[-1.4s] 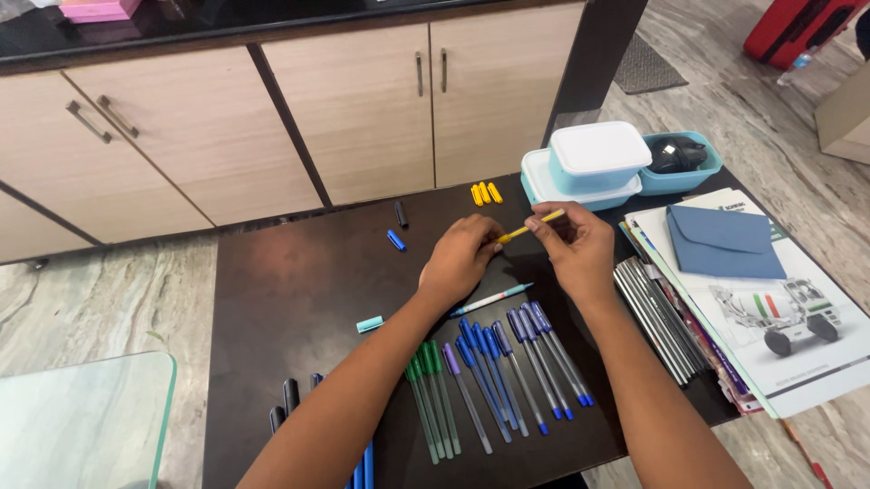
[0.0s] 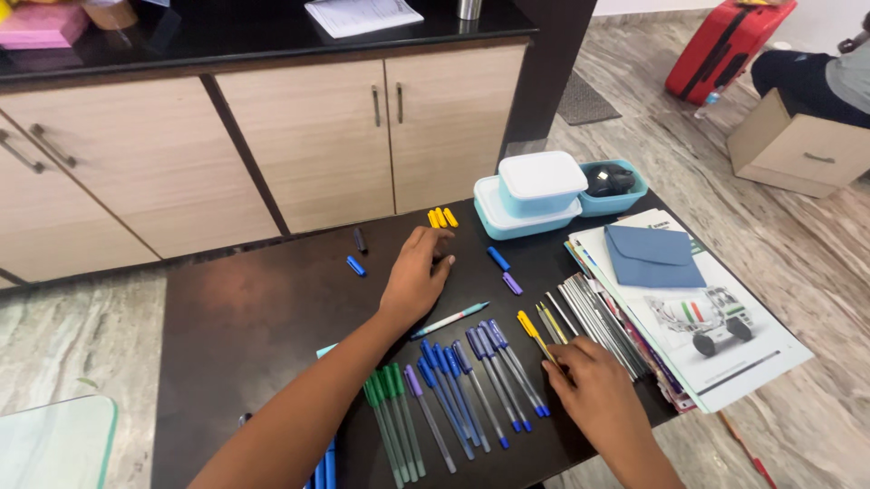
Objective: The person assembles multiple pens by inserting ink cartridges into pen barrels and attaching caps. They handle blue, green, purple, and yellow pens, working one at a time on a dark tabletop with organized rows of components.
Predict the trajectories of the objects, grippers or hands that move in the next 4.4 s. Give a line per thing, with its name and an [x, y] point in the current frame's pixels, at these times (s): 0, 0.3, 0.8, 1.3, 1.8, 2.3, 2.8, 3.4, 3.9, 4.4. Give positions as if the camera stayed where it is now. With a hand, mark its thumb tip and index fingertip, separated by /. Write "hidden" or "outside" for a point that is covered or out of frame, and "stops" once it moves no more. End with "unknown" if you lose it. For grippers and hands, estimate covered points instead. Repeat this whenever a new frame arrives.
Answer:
clear yellow pen barrel: [548, 323] [548, 323] [548, 323] [541, 300] [484, 264] [485, 265] [490, 267] [485, 274] [497, 269] [566, 348]
yellow pen cap: [432, 219] [432, 219] [442, 245] [447, 265] [448, 259] [449, 257] [451, 260] [451, 270] [472, 264] [541, 324]
left hand: [452, 262]/[451, 238] [427, 246]/[433, 218] [436, 247]/[439, 233] [451, 271]/[449, 261] [447, 265]/[450, 253] [448, 263]/[450, 251] [449, 267]/[452, 256] [451, 273]/[453, 265] [456, 274]/[455, 259] [455, 273]/[453, 255]
right hand: [547, 367]/[553, 355] [563, 354]/[569, 350] [559, 357]/[566, 351] [545, 316]/[544, 300] [495, 276]/[490, 260] [497, 275]/[488, 260] [502, 281]/[486, 261] [492, 292]/[470, 256] [509, 276]/[511, 267] [569, 360]/[571, 346]

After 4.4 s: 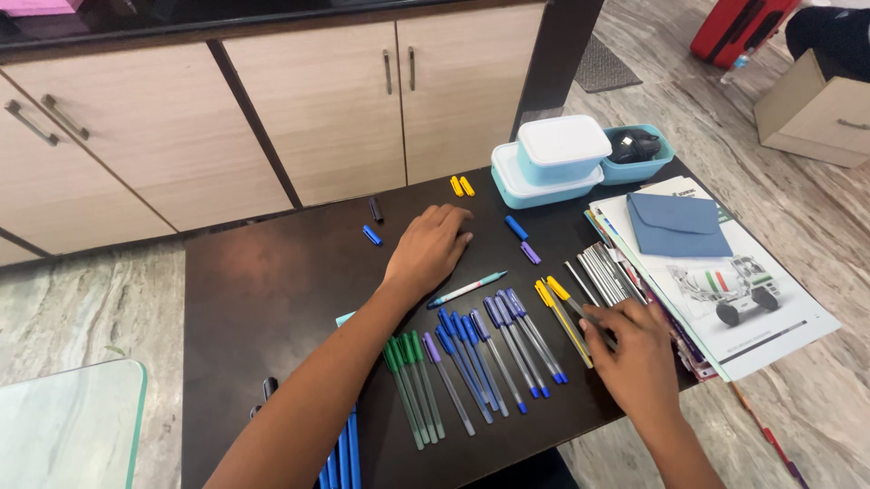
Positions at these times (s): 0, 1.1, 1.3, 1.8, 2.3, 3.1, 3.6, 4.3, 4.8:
clear yellow pen barrel: hidden [504, 199] [489, 192] [496, 210] [492, 206] [487, 211] [493, 208] [501, 211] [500, 212]
yellow pen cap: [457, 186] [452, 186] [448, 191] [440, 202] [437, 196] [446, 201] [456, 201] [463, 207] [462, 210]
left hand: [469, 237]/[468, 218] [442, 206]/[454, 189] [445, 203]/[450, 200] [452, 201]/[442, 195] [435, 190]/[429, 174] [440, 190]/[444, 170] [453, 192]/[458, 181] [458, 204]/[463, 192] [462, 208]/[466, 195]
right hand: [585, 324]/[588, 311] [518, 214]/[524, 208] [501, 202]/[505, 197] [500, 210]/[503, 201] [499, 209]/[499, 200] [497, 213]/[496, 202] [501, 209]/[501, 199] [504, 215]/[504, 204] [503, 218]/[505, 209]

